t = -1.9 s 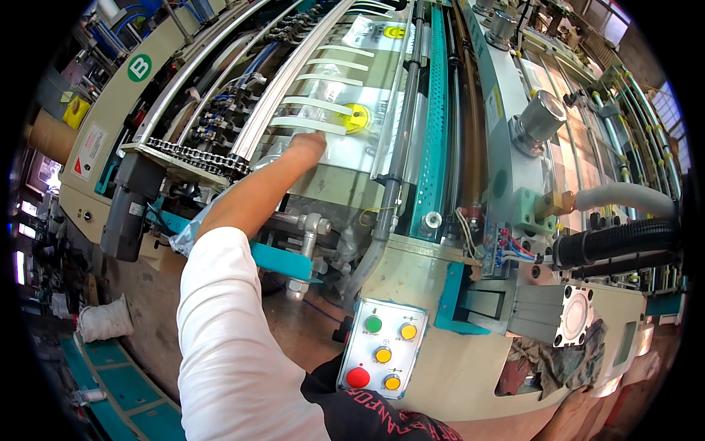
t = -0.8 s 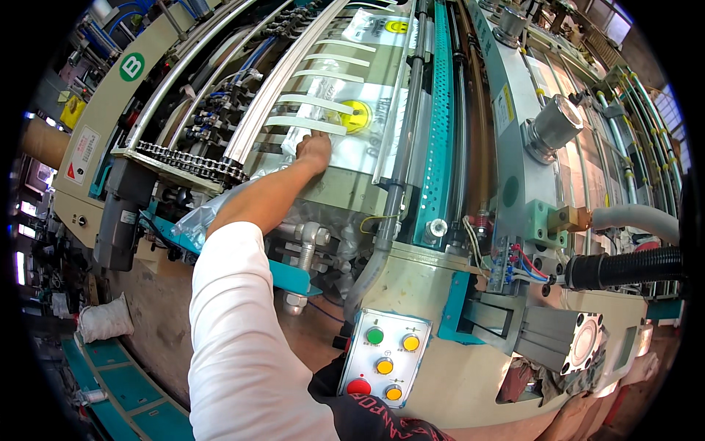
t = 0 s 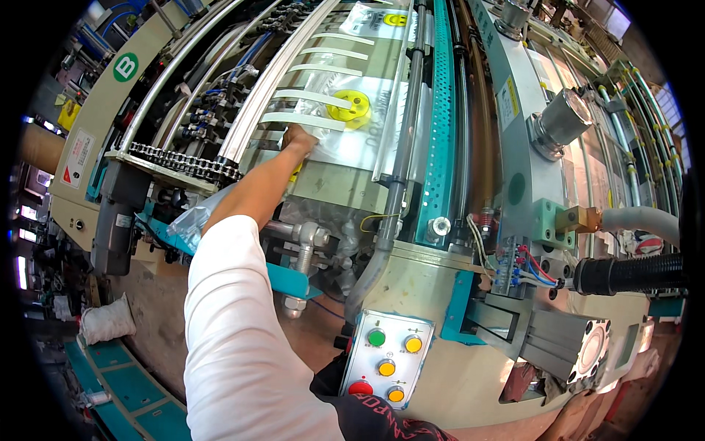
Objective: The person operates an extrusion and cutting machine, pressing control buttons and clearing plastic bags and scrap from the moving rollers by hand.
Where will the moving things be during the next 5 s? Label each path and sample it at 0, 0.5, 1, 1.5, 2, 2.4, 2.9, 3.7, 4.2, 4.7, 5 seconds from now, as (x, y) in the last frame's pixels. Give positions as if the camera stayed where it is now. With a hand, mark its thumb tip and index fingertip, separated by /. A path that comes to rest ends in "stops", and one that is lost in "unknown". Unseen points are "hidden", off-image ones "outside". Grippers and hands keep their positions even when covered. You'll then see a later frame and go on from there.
bunch of smiley-print plastic bags: (328, 119) (329, 119) (334, 117) (340, 122) (347, 116) (339, 96) (154, 161) outside (538, 432) (547, 426) (552, 414)
left hand: (320, 139)/(300, 124) (319, 138)/(300, 124) (325, 122)/(313, 111) (331, 116)/(342, 122) (354, 146)/(336, 116) (348, 43)/(347, 52) (118, 240)/(103, 202) outside (358, 349)/(375, 337) (363, 346)/(383, 329) (364, 353)/(382, 336)
right hand: (587, 392)/(591, 395) (586, 393)/(590, 396) (586, 391)/(589, 394) (585, 389)/(588, 391) (586, 389)/(590, 390) (588, 385)/(592, 387) (598, 395)/(604, 392) outside/(449, 418) (550, 428)/(566, 417) (551, 429)/(559, 423) (545, 409)/(548, 401)

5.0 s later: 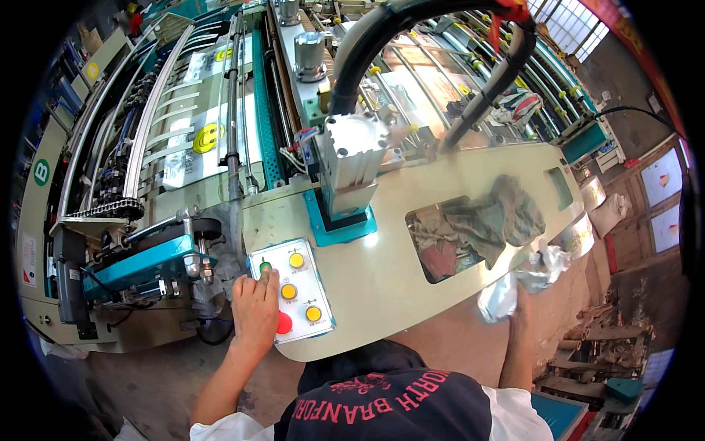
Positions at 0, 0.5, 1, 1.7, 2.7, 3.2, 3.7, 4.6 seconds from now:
bunch of smiley-print plastic bags: (527, 281) (523, 271) (524, 271) (525, 269) (523, 269) (526, 269) (529, 267) (535, 268)
left hand: (271, 294)/(273, 270) (276, 299)/(276, 275) (280, 300)/(278, 275) (298, 334)/(280, 310) (301, 340)/(283, 316) (302, 340)/(283, 316) (295, 342)/(278, 317) (301, 346)/(279, 321)
right hand: (516, 281)/(514, 274) (508, 265)/(505, 260) (509, 264)/(507, 258) (510, 264)/(507, 259) (509, 264)/(505, 259) (508, 264)/(507, 258) (504, 265)/(507, 258) (508, 270)/(509, 264)

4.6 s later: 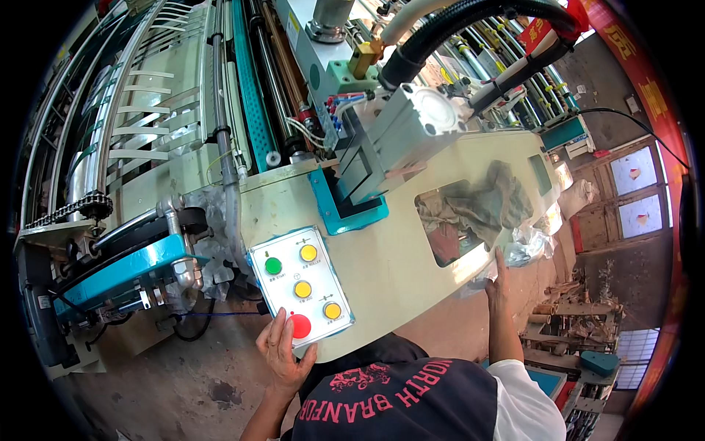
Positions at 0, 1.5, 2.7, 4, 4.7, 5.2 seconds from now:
bunch of smiley-print plastic bags: (522, 249) (520, 249) (519, 249) (472, 268) (280, 399) (157, 436)
left hand: (311, 345)/(289, 322) (310, 343)/(289, 318) (308, 342)/(287, 317) (287, 337)/(247, 321) (289, 428)/(245, 409) outside/(182, 439)
right hand: (497, 250)/(496, 244) (496, 249)/(495, 241) (496, 248)/(496, 241) (463, 266)/(457, 262) (285, 381)/(279, 379) outside

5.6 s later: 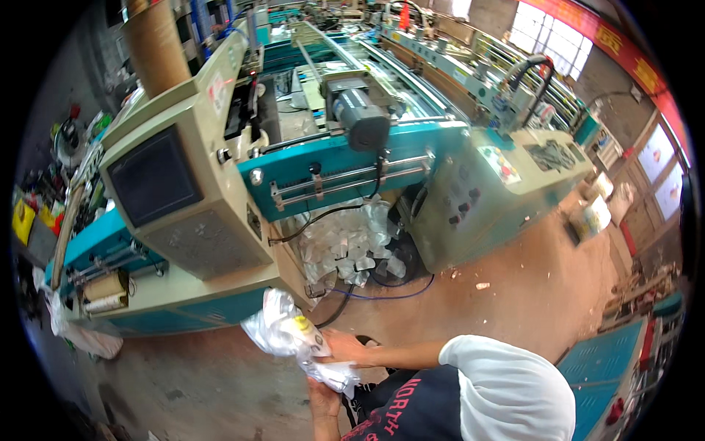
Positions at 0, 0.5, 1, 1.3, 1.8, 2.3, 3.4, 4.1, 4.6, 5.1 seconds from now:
bunch of smiley-print plastic bags: (295, 336) (377, 314) (429, 303) (462, 301) (547, 278) (588, 243) (635, 220) (632, 201) (629, 191) (628, 189)
left hand: (307, 377)/(315, 361) (393, 308)/(402, 306) (436, 326)/(427, 315) (463, 322)/(457, 309) (544, 289)/(536, 285) (584, 251)/(578, 250) (638, 215)/(638, 215) (631, 195)/(631, 195) (629, 187)/(629, 187) (628, 179)/(626, 178)
right hand: (318, 360)/(313, 339) (412, 325)/(400, 301) (443, 314)/(434, 287) (470, 297)/(462, 293) (553, 271)/(545, 273) (594, 237)/(593, 233) (637, 226)/(630, 227) (632, 201)/(628, 204) (630, 191)/(626, 194) (629, 187)/(627, 188)

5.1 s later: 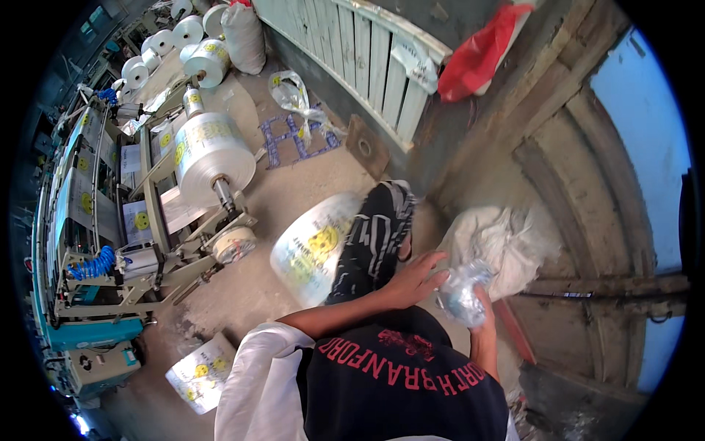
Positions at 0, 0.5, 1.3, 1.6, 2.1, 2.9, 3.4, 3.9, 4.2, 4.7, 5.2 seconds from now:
bunch of smiley-print plastic bags: (464, 293) (480, 248) (338, 75) (290, 50) (225, 34) (165, 63) (121, 105) (91, 146) (79, 166) (58, 193) (43, 217)
left hand: (444, 274)/(445, 253) (333, 143)/(330, 142) (255, 131)/(255, 137) (241, 129)/(241, 137) (241, 102)/(245, 108) (197, 83)/(203, 83) (134, 126)/(136, 129) (114, 162)/(116, 162) (106, 178)/(108, 178) (83, 211)/(85, 211) (79, 224)/(81, 224)
right hand: (475, 285)/(468, 276) (484, 240)/(485, 239) (334, 72)/(339, 73) (286, 48)/(288, 49) (223, 34)/(225, 34) (165, 62)/(165, 64) (121, 101)/(121, 106) (91, 142)/(90, 148) (80, 162)/(79, 167) (59, 192)/(57, 193) (46, 216)/(43, 213)

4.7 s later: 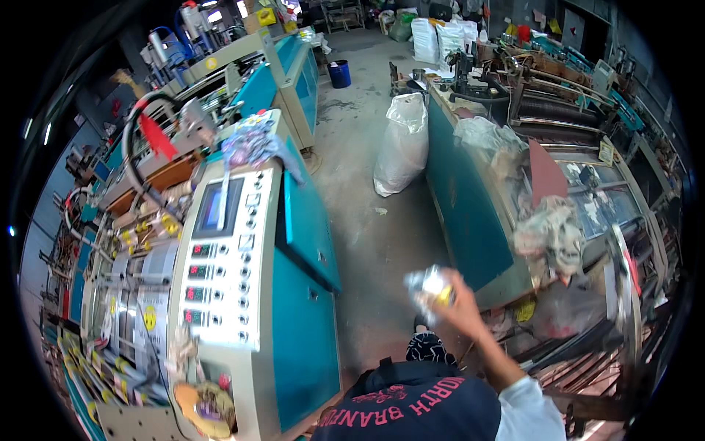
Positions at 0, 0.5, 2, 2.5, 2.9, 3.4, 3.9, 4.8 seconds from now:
bunch of smiley-print plastic bags: (430, 291) (409, 72) hidden hidden hidden hidden hidden hidden
thin clear plastic scrap: hidden hidden hidden hidden (174, 176) (170, 186) (164, 190) (180, 132)
left hand: (324, 394)/(327, 393) (326, 325)/(328, 327) (241, 132)/(229, 136) stops
right hand: (432, 302)/(442, 272) (413, 92)/(422, 72) (234, 104)/(231, 107) (182, 105)/(180, 111) (176, 171)/(174, 173) (173, 183)/(171, 185) (163, 184)/(162, 187) (173, 130)/(171, 129)

